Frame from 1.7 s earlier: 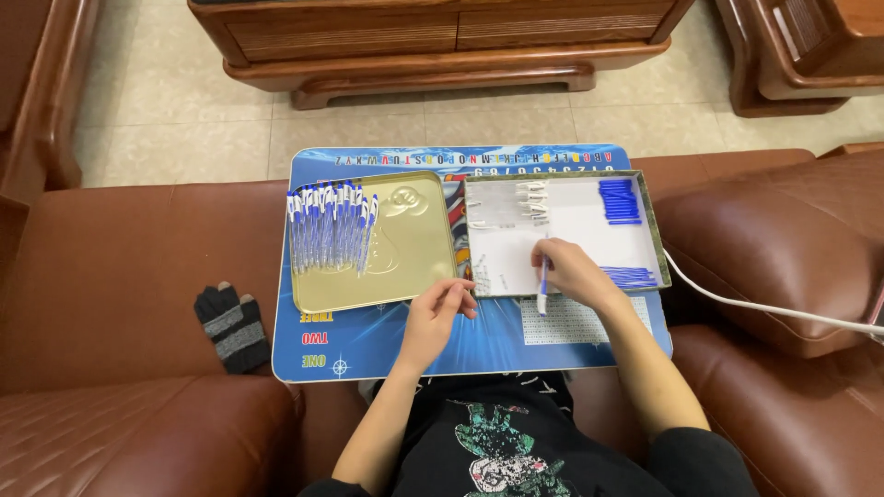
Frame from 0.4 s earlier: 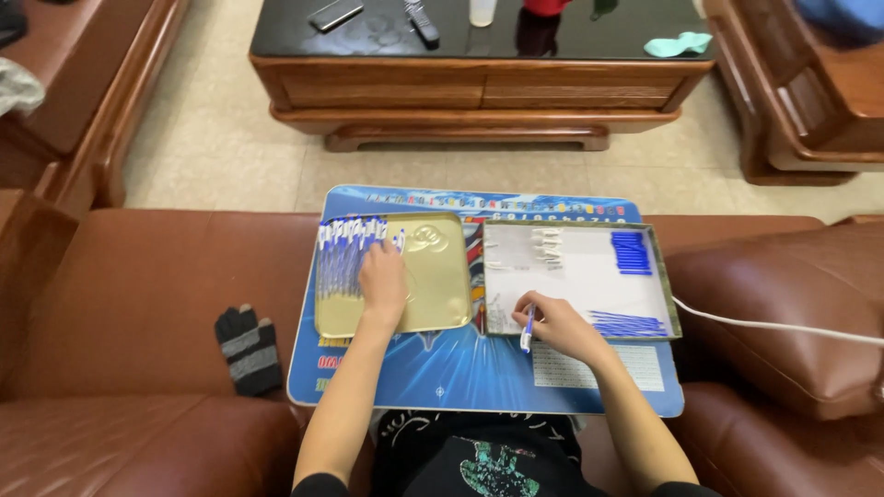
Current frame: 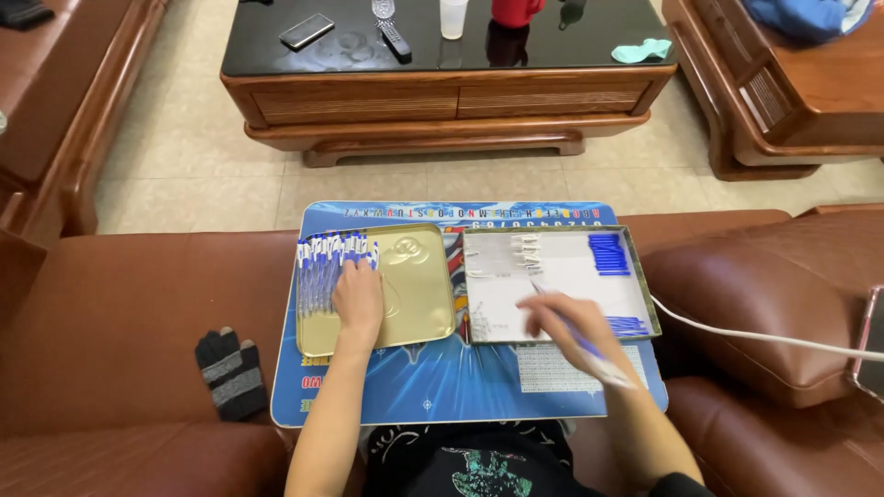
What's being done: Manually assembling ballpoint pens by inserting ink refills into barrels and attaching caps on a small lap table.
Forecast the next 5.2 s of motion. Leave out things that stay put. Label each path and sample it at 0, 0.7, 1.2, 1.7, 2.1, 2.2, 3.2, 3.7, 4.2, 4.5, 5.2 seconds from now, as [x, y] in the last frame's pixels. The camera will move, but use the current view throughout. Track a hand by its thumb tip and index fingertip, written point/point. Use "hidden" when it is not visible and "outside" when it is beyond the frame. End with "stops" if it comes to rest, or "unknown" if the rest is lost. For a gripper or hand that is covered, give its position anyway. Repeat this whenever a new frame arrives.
blue and white ballpoint pen: [583, 341] [577, 342] [573, 343] [536, 341] [537, 336] [541, 331] [633, 281] [615, 303] [586, 329] [538, 334] [537, 263]
clear pen with white clip: hidden hidden [437, 267] [458, 277] [464, 284] [466, 284] [439, 303] [433, 308] [494, 297] [510, 296] [516, 237]
left hand: [378, 276]/[366, 274] [382, 273]/[374, 266] [446, 283]/[435, 262] [469, 279]/[459, 266] [474, 289]/[461, 281] [476, 289]/[462, 281] [442, 312]/[439, 300] [433, 310]/[427, 297] [447, 296]/[447, 298] [473, 296]/[474, 301] [462, 311]/[463, 304]
right hand: [534, 310]/[517, 306] [664, 373]/[615, 387] [540, 305]/[520, 290] [487, 299]/[483, 287] [487, 294]/[479, 288] [487, 292]/[480, 286] [618, 258]/[614, 254] [616, 279]/[603, 280] [549, 300]/[541, 291] [502, 301]/[493, 291] [515, 236]/[511, 231]

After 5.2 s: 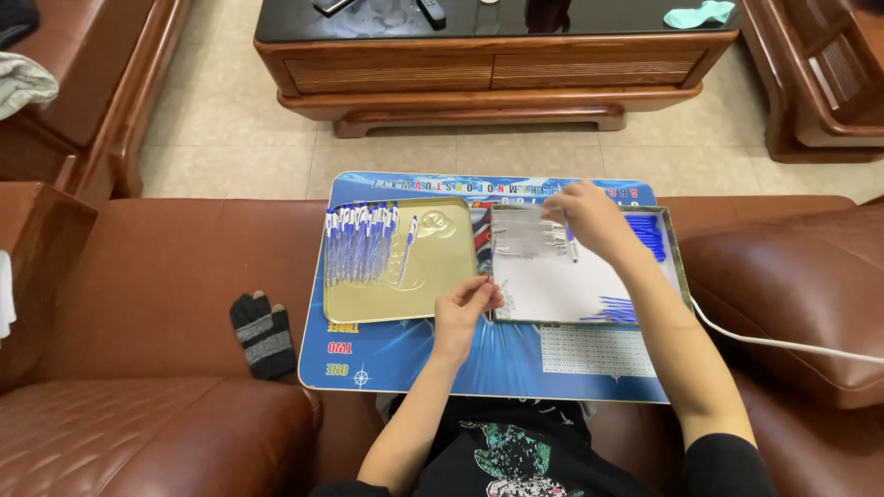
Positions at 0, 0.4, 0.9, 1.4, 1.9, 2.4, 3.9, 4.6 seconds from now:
blue and white ballpoint pen: [570, 242] [549, 233] [574, 265] [541, 308] [595, 306] [635, 298] [555, 317] [562, 324]
clear pen with white clip: [550, 214] [530, 212] [534, 213] [534, 213] hidden hidden hidden hidden
clear pen with white clip: [407, 248] [407, 248] [407, 248] [407, 248] [407, 248] [407, 248] [507, 295] [501, 269]
thin blue ink refill: [492, 276] [489, 268] [507, 262] [484, 281] [543, 271] [616, 278] hidden hidden
left hand: [490, 287]/[491, 280] [488, 286]/[491, 279] [494, 289]/[494, 282] [482, 285]/[484, 278] [522, 295]/[524, 279] [458, 272]/[463, 264] [515, 302]/[522, 288] [481, 268]/[494, 253]
right hand: [549, 213]/[545, 208] [538, 212]/[536, 204] [519, 238]/[513, 232] [519, 298]/[531, 302] [551, 276]/[543, 265] [640, 278]/[630, 280] [515, 291]/[513, 285] [516, 288]/[515, 278]

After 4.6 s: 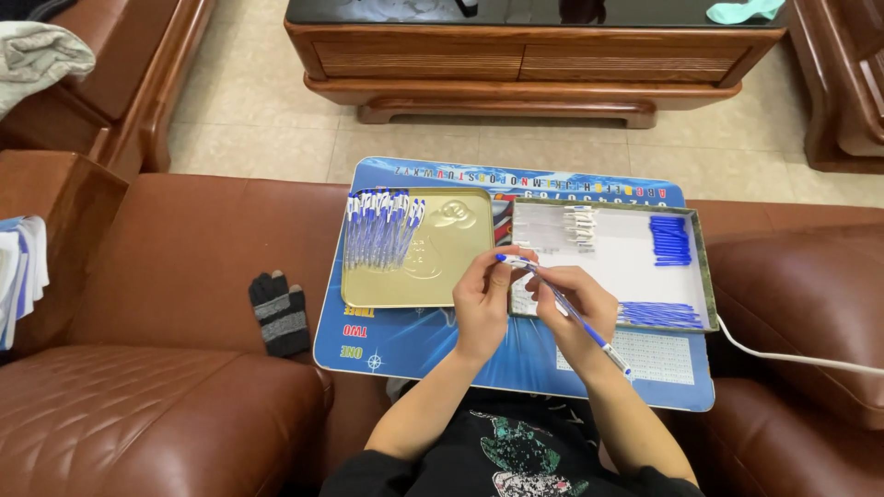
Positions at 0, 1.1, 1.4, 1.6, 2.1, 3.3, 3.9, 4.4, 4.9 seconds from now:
blue and white ballpoint pen: [583, 322] [574, 323] [623, 335] [694, 355] [670, 308] [590, 320] [659, 284] [606, 294] [581, 281]
clear pen with white clip: [522, 262] [535, 283] [559, 294] [572, 305] [534, 292] [551, 255] [621, 212] hidden hidden
thin blue ink refill: hidden hidden hidden hidden hidden hidden [556, 260] [538, 269] [448, 253]
blue pen plunger: hidden hidden [571, 297] [626, 313] [662, 278] hidden hidden hidden hidden
left hand: [503, 260]/[518, 245] [544, 277]/[544, 269] [566, 291]/[571, 282] [572, 306]/[581, 299] [530, 294]/[545, 287] [516, 263]/[522, 261] [533, 283]/[541, 279] [525, 284]/[532, 280] [449, 282]/[454, 278]
right hand: [537, 283]/[537, 272] [539, 287]/[542, 275] [574, 302]/[575, 299] [649, 316]/[634, 314] [664, 288]/[656, 282] [553, 278]/[549, 255] [601, 214]/[593, 208] [548, 247]/[553, 253] [552, 275]/[556, 273]

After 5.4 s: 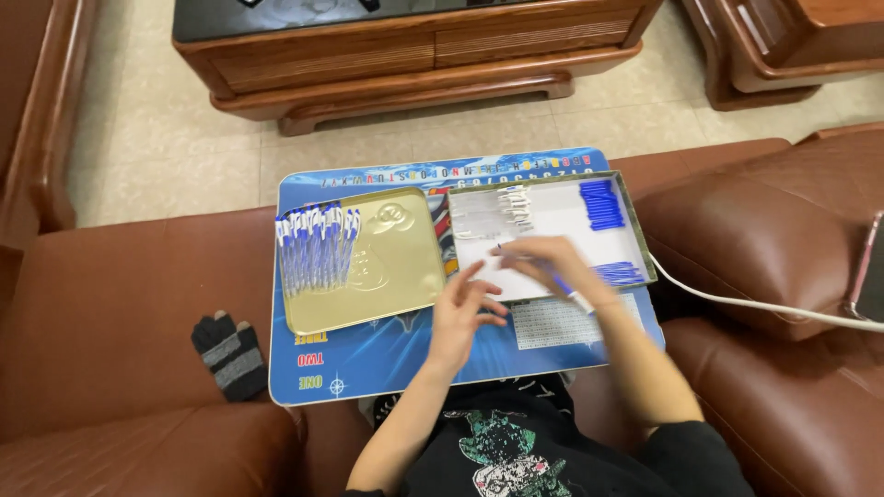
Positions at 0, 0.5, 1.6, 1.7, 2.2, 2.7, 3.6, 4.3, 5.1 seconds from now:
blue and white ballpoint pen: [566, 287] [619, 266] [534, 224] [536, 231] [529, 283] [552, 301] [516, 312] [615, 307] [621, 236]
clear pen with white clip: hidden hidden hidden hidden [451, 258] [446, 254] [451, 270] [481, 271] [416, 271]
thin blue ink refill: [497, 251] [585, 247] hidden hidden hidden hidden hidden hidden hidden
blue pen plunger: hidden hidden hidden hidden hidden hidden hidden [579, 258] [602, 210]
left hand: [478, 281]/[482, 264] [387, 265]/[396, 251] [339, 249]/[343, 251] [340, 250]/[344, 253] [437, 275]/[441, 263] [443, 254]/[440, 242] [463, 268]/[455, 258] [482, 271]/[483, 263] [420, 278]/[412, 259]
right hand: [505, 260]/[496, 251] [583, 262]/[581, 252] [504, 208]/[494, 195] [502, 212]/[492, 200] [477, 254]/[469, 236] [512, 258]/[478, 241] [487, 267]/[471, 254] [572, 252]/[566, 249] [603, 210]/[607, 208]

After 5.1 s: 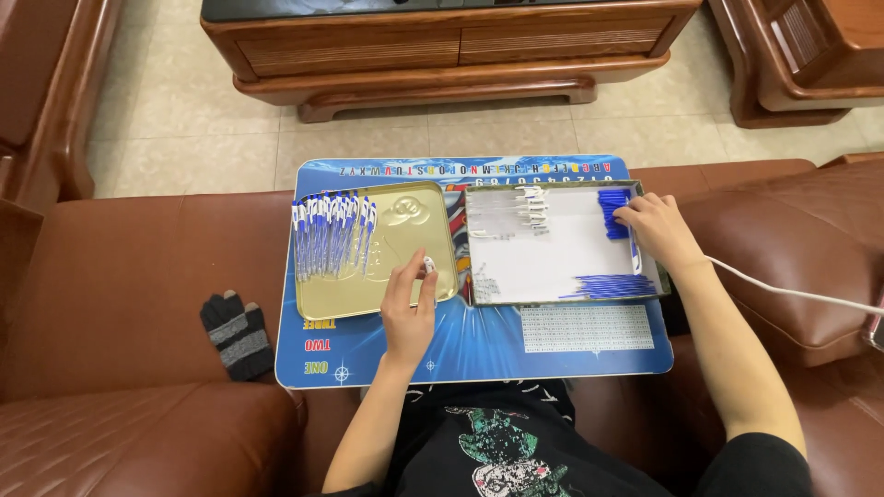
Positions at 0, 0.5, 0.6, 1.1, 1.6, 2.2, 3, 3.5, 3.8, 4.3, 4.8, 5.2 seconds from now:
blue and white ballpoint pen: [634, 248] [548, 309] [540, 300] [608, 247] [567, 249] [536, 287] [636, 292] [517, 227] [530, 225] [547, 238] [512, 303] [555, 319]
clear pen with white clip: [428, 266] [516, 260] [504, 256] [577, 184] [515, 198] hidden hidden hidden hidden hidden hidden hidden
clear pen with white clip: hidden hidden hidden hidden hidden hidden hidden hidden hidden [378, 223] [475, 273] [468, 255]
thin blue ink refill: hidden hidden hidden [506, 252] [480, 260] [475, 268] [603, 273] hidden hidden hidden hidden hidden
left hand: [432, 274]/[425, 254] [467, 256]/[466, 255] [479, 261]/[482, 261] [492, 276]/[498, 268] [475, 277]/[481, 270] [472, 273]/[473, 268] [383, 234]/[377, 221] [361, 243]/[355, 236] [370, 248]/[364, 247] [377, 245]/[371, 245] [484, 285]/[486, 270] [465, 259]/[455, 252]
right hand: [618, 220]/[623, 219] [509, 276]/[503, 245] [503, 259]/[495, 238] [560, 189]/[545, 192] [502, 217]/[502, 215] [484, 262]/[475, 249] [608, 277]/[602, 266] [510, 200]/[500, 198] [518, 198]/[511, 184] [532, 200]/[528, 185] [475, 273]/[473, 266] [518, 269]/[501, 249]

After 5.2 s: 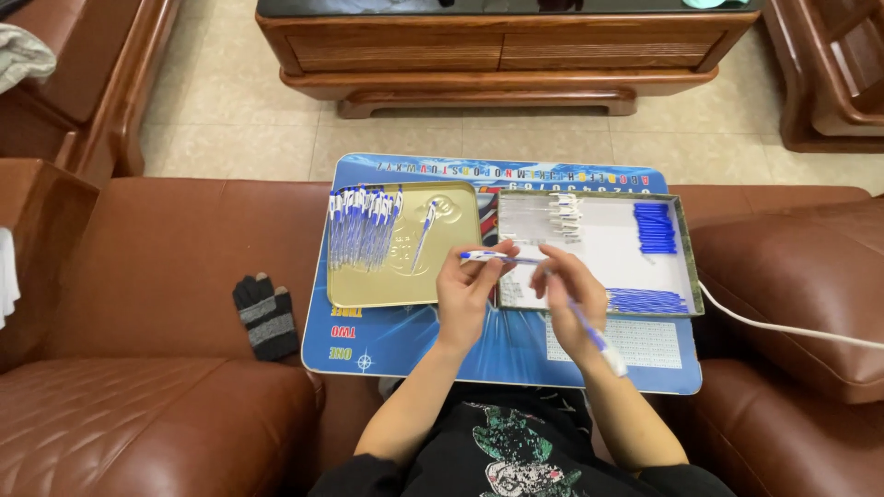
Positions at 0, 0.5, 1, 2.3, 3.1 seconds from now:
blue and white ballpoint pen: [587, 327] [562, 321] [567, 323] [629, 235] [574, 313]
clear pen with white clip: [503, 257] [507, 266] [517, 264] [502, 271] [525, 268]
blue pen plunger: hidden hidden hidden [641, 248] [631, 226]
left hand: [500, 260]/[490, 253] [511, 270]/[502, 265] [512, 272]/[503, 267] [503, 278]/[502, 268] [487, 262]/[489, 257]
right hand: [553, 274]/[537, 253] [516, 280]/[520, 275] [516, 280]/[520, 273] [625, 219]/[626, 209] [534, 277]/[527, 258]

